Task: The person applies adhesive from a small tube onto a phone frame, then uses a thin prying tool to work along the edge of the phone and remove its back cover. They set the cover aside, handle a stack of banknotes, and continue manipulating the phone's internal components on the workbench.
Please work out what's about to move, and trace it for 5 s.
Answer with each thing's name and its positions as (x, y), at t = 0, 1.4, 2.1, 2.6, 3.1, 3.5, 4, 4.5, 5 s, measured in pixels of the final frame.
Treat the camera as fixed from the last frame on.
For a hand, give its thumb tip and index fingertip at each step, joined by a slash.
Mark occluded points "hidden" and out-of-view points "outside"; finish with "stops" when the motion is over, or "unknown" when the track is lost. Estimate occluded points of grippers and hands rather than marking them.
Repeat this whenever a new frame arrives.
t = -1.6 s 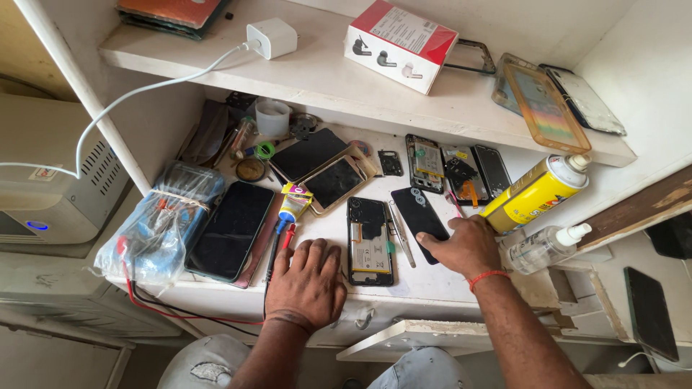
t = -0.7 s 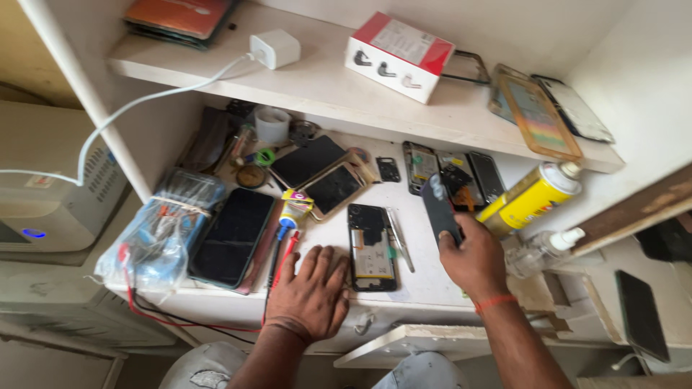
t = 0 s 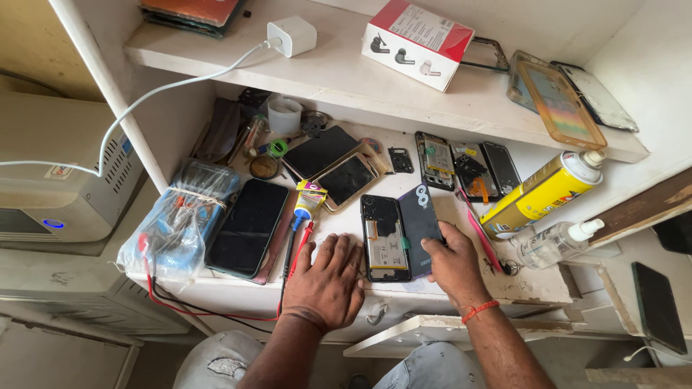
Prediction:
phone back cover with printed design: (419, 229) (414, 229) (384, 225) (384, 229) (383, 231) (382, 233) (382, 232) (381, 234) (376, 235)
left hand: (359, 283)/(355, 244) (359, 282)/(355, 243) (367, 292)/(353, 246) (376, 292)/(357, 241) (377, 299)/(356, 246) (369, 296)/(358, 242) (371, 289)/(365, 242) (370, 283)/(367, 240) (372, 281)/(368, 240)
right hand: (424, 241)/(420, 228) (420, 245)/(412, 228) (366, 248)/(388, 223) (371, 263)/(393, 230) (370, 267)/(395, 229) (370, 272)/(399, 231) (370, 274)/(395, 240) (387, 282)/(376, 223) (393, 276)/(367, 190)

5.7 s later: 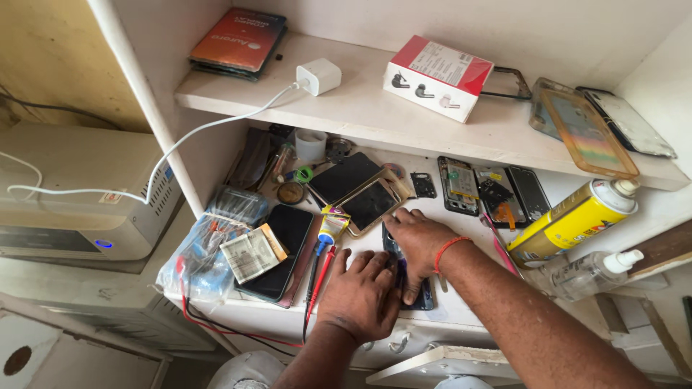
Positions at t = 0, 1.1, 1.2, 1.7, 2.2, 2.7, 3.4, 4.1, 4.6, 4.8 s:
phone back cover with printed design: (400, 263) (399, 239) (398, 239) (398, 239) (399, 233) (402, 283) (401, 265) stops
folded stack of banknotes: (253, 253) (253, 253) (253, 253) (253, 253) (253, 253) (253, 253) (237, 257) (263, 219) (220, 216) (218, 215)
left hand: (395, 297)/(390, 270) (391, 299)/(390, 262) (390, 298)/(389, 261) (389, 299)/(384, 267) (387, 304)/(386, 268) (397, 311)/(381, 276) (396, 316)/(383, 273) (389, 312)/(384, 280) (396, 319)/(380, 283) (400, 317)/(384, 278)
right hand: (418, 303)/(389, 215) (398, 303)/(381, 237) (398, 304)/(381, 237) (397, 306)/(382, 242) (397, 287)/(383, 241) (383, 248)/(380, 227) (249, 272)/(237, 225) (271, 216)/(284, 207) (232, 213)/(235, 199) (224, 219)/(232, 195)

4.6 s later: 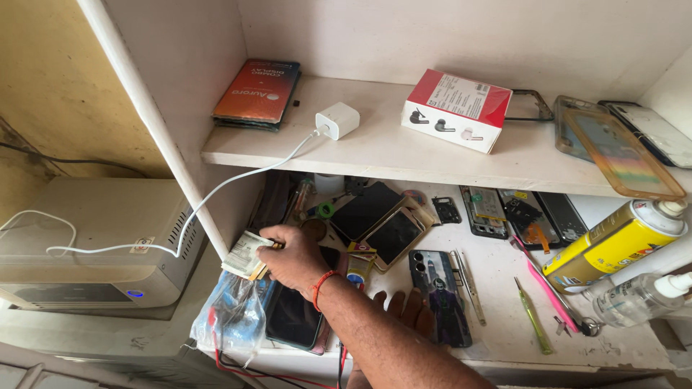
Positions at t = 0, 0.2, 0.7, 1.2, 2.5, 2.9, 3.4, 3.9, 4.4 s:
phone back cover with printed design: (439, 296) (439, 296) (439, 296) (430, 271) (431, 306) (437, 316) (435, 312) (425, 305) (426, 284)
left hand: (436, 351)/(415, 312) (442, 350)/(421, 309) (431, 350)/(421, 303) (422, 348)/(414, 301) (422, 350)/(416, 302) (424, 348)/(417, 306) (424, 346)/(419, 306) (419, 339)/(412, 306) (420, 337)/(411, 306)
right hand: (261, 252)/(263, 236) (254, 259)/(260, 233) (324, 263)/(332, 246) (417, 296)/(415, 286) (447, 357)/(415, 258) (448, 355)/(408, 256) (443, 349)/(404, 254) (442, 353)/(407, 251) (438, 349)/(435, 309)

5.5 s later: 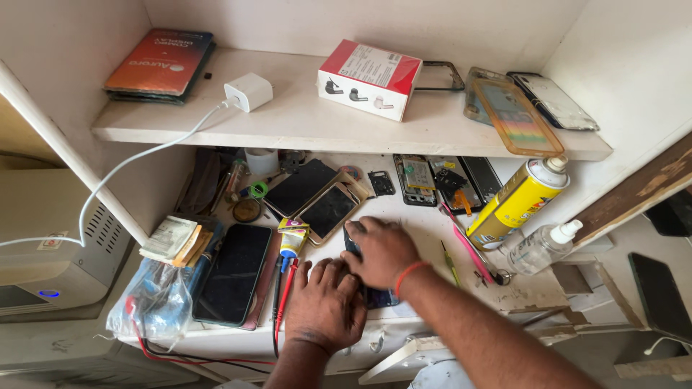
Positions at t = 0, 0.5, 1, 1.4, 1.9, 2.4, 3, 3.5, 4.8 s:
phone back cover with printed design: (368, 272) (363, 268) (366, 259) (367, 262) (364, 251) hidden hidden hidden hidden
disassembled phone body: (367, 259) (367, 259) (367, 259) (367, 259) (363, 256) (400, 252) (362, 269) (363, 277) (363, 267)
left hand: (357, 300)/(350, 279) (359, 297)/(349, 275) (357, 299)/(346, 274) (357, 295)/(336, 259) (355, 299)/(339, 271) (354, 297)/(333, 261) (347, 275)/(332, 264) (346, 278)/(333, 266) (343, 275)/(333, 273)
right hand: (353, 260)/(354, 231) (351, 253)/(350, 222) (390, 275)/(380, 257) (393, 266)/(391, 254) (352, 278)/(369, 244) (410, 241)/(405, 247) (375, 246)/(371, 258) (372, 238)/(371, 255) (377, 286)/(376, 265)

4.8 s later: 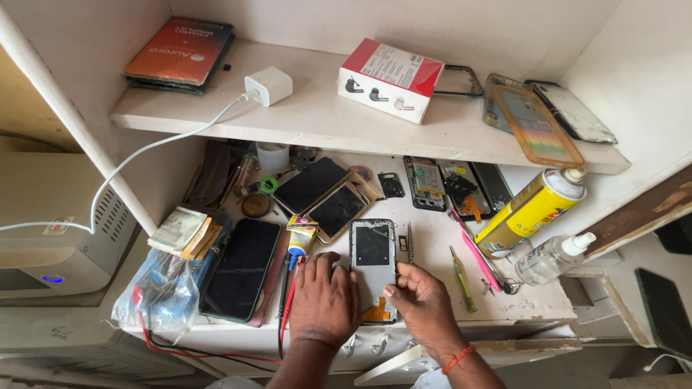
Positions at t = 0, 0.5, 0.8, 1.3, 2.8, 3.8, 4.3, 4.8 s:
disassembled phone body: (373, 270) (369, 266) (369, 266) (369, 266) (365, 258) (367, 265) (382, 282) (364, 260)
yellowed transparent phone case: (537, 126) (537, 126) (537, 126) (476, 188) (384, 260) (378, 254) (384, 284) (368, 264)
left hand: (353, 277)/(342, 274) (356, 275)/(342, 273) (354, 275)/(341, 275) (354, 276)/(340, 277) (358, 259)/(352, 272) (344, 260)/(356, 274) (368, 279)/(363, 291) (330, 250)/(345, 266)
right hand: (386, 290)/(385, 268) (389, 272)/(395, 252) (490, 182)/(528, 145) (487, 251)/(501, 240) (388, 281)/(385, 288) (381, 277)/(374, 266) (390, 229)/(384, 237) (395, 222)/(390, 225)

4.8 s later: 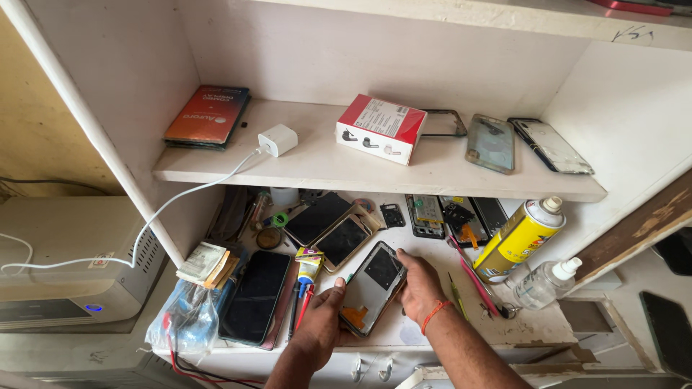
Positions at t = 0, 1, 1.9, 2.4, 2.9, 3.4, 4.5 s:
disassembled phone body: (372, 287) (378, 300) (372, 308) (385, 305) stops
yellowed transparent phone case: (375, 291) (381, 305) (372, 306) (388, 305) (394, 299) stops
left hand: (338, 278)/(353, 293) (341, 287)/(354, 286) (348, 300)/(364, 304) (389, 334)/(379, 303) (390, 324)/(385, 298) (386, 319)/(387, 297) (392, 316)/(392, 292)
right hand: (401, 250)/(396, 253) (390, 255)/(388, 257) (395, 258)/(390, 255) (388, 242)/(387, 239) (401, 275)/(396, 262) (402, 295)/(396, 275) (403, 304)/(407, 266)

